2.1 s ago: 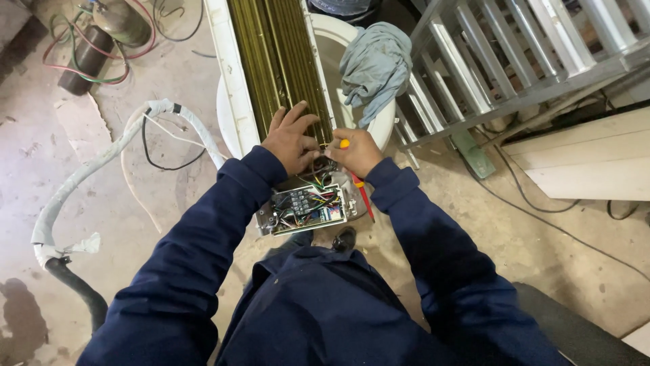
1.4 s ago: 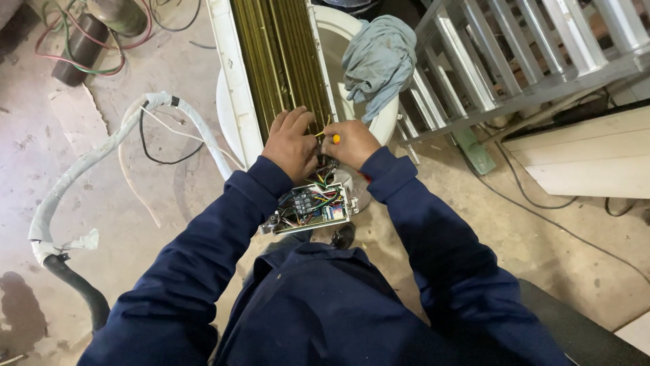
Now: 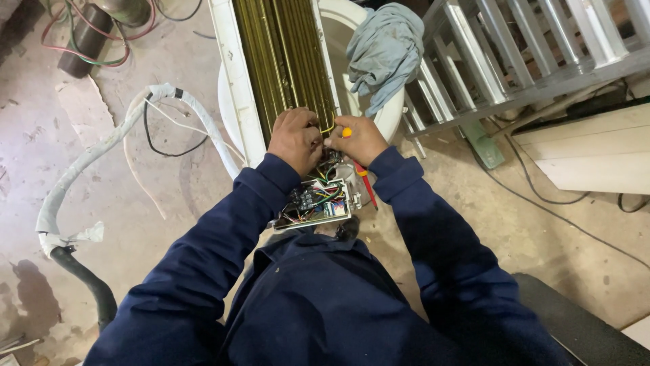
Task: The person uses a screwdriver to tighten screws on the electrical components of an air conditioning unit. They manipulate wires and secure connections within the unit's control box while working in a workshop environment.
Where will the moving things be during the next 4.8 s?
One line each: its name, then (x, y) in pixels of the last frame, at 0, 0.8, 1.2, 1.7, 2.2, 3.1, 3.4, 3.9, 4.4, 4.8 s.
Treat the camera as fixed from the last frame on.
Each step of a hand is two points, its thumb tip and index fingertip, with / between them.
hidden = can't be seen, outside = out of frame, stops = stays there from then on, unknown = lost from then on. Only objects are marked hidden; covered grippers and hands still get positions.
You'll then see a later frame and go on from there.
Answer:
red and yellow screwdriver: (361, 171) (386, 118) (364, 120) (368, 127) (365, 129) (365, 127) (363, 132) (366, 127) (356, 130) (360, 132)
left hand: (319, 143)/(315, 140) (318, 147)/(321, 142) (318, 147)/(322, 143) (318, 146)/(321, 142) (318, 143)/(322, 140) (370, 146)/(367, 118) (360, 132)/(373, 130) (358, 117)/(370, 109) (360, 108)/(371, 117) (362, 112)/(378, 112)
right hand: (328, 143)/(332, 123) (425, 68)/(421, 70) (391, 79)/(387, 79) (400, 92)/(395, 95) (384, 134)/(381, 109) (371, 117)/(396, 110) (370, 129)/(390, 109) (365, 125)/(390, 117) (359, 134)/(375, 106) (363, 119)/(384, 107)

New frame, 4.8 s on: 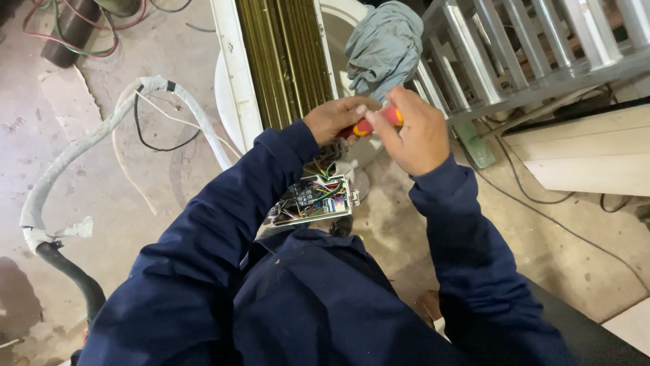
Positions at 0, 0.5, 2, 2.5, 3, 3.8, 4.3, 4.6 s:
red and yellow screwdriver: (364, 127) (364, 124) (365, 118) (366, 118) (399, 128) (383, 191) (349, 166) (338, 146)
left hand: (365, 107)/(379, 107) (362, 109)/(375, 105) (281, 176)/(282, 168) (262, 171)/(261, 168) (304, 177)/(308, 170) (316, 170)/(318, 165) (321, 194)/(321, 185) (326, 198)/(322, 191)
right hand: (369, 113)/(390, 102) (363, 109)/(385, 96) (367, 114)/(394, 99) (367, 114)/(385, 98) (423, 102)/(458, 67) (370, 158)/(378, 143) (331, 167)/(337, 154) (317, 152)/(331, 144)

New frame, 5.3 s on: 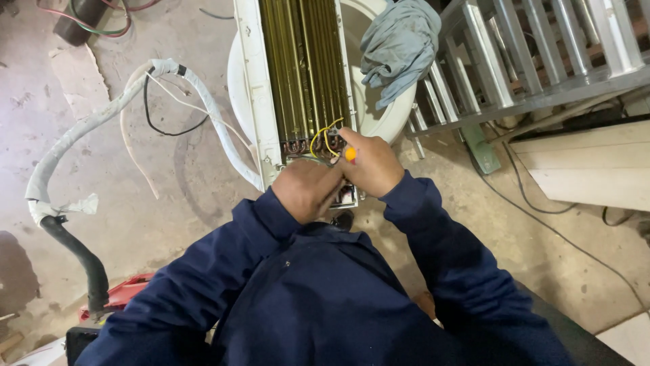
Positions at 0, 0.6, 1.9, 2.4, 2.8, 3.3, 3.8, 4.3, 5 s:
red and yellow screwdriver: (350, 156) (360, 188) (375, 177) (375, 182) (358, 166) (366, 155) (376, 188) (390, 181) (400, 203)
long yellow wire: (327, 138) (334, 157) (354, 136) (354, 136) (349, 133) (342, 130) stops
left hand: (339, 191)/(338, 177) (322, 142)/(330, 126) (329, 167)/(323, 155) (331, 170)/(323, 156) (336, 168)/(326, 154) (330, 162)/(324, 158) (327, 161)/(321, 157) (331, 165)/(326, 152) (318, 178)/(309, 154)
right hand: (338, 161)/(340, 135) (342, 189)/(339, 168) (352, 174)/(364, 156) (347, 173)/(342, 153) (348, 173)/(350, 148) (349, 154)/(357, 138) (349, 161)/(349, 149) (359, 147)/(365, 140) (375, 168)/(384, 157)

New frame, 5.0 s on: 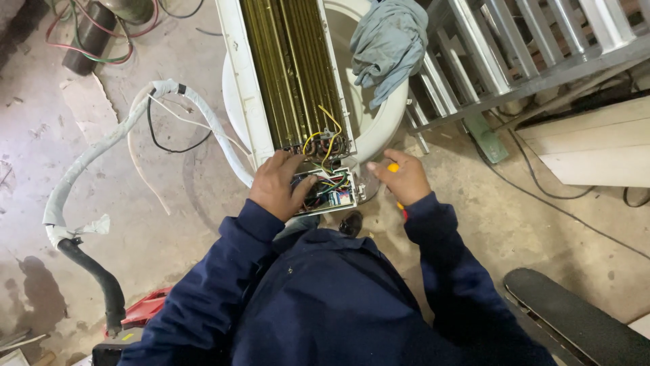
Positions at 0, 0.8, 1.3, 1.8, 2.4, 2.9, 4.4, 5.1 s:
red and yellow screwdriver: (399, 199) (370, 243) (383, 233) (357, 315) (326, 334) (333, 358) outside hidden
left hand: (313, 180)/(303, 158) (358, 273)/(354, 247) (316, 232)/(306, 191) (274, 251)/(275, 216) (282, 255)/(283, 215) (282, 321)/(305, 293) outside outside
right hand: (371, 166)/(380, 154) (395, 197)/(385, 195) (405, 237)/(408, 221) (378, 339)/(385, 331) (344, 358)/(350, 353) outside outside outside

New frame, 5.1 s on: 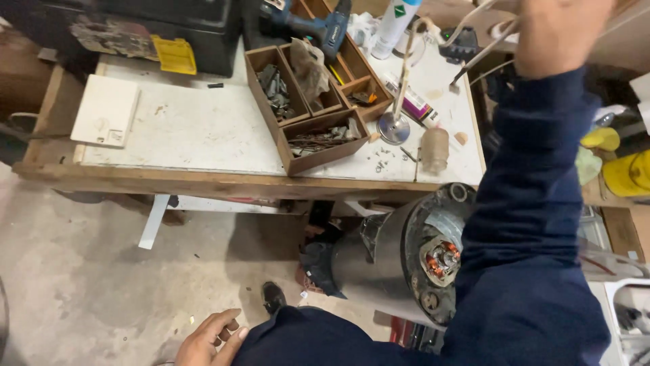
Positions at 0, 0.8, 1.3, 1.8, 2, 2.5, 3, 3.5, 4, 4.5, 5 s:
small display board with white cable: (432, 25) outside outside outside outside outside outside outside outside outside outside

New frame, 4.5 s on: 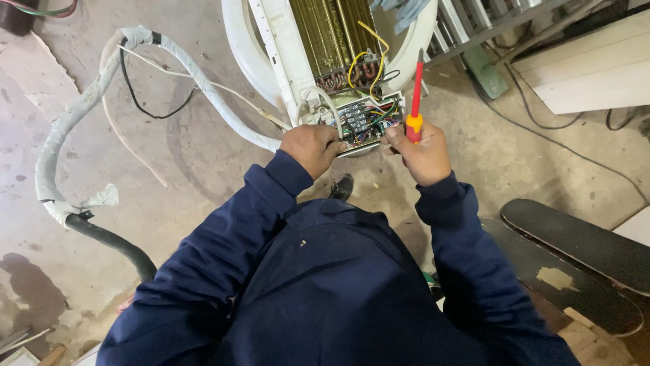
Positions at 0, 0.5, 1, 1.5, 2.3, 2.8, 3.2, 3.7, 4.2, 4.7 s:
red and yellow screwdriver: (414, 119) (414, 119) (414, 118) (380, 132) (351, 122) (346, 124) (349, 121) (413, 97) (414, 112) (415, 112)
small display board with white cable: (308, 96) (305, 96) (304, 106) (301, 111) (300, 109) (301, 108) (307, 102) (304, 103) (299, 103) (298, 102)
right hand: (392, 130)/(391, 128) (391, 130)/(390, 129) (392, 130)/(391, 128) (374, 139)/(384, 124) (352, 139)/(365, 123) (361, 134)/(363, 118) (353, 134)/(361, 113) (392, 117)/(405, 101) (395, 125)/(400, 122) (398, 127)/(405, 125)

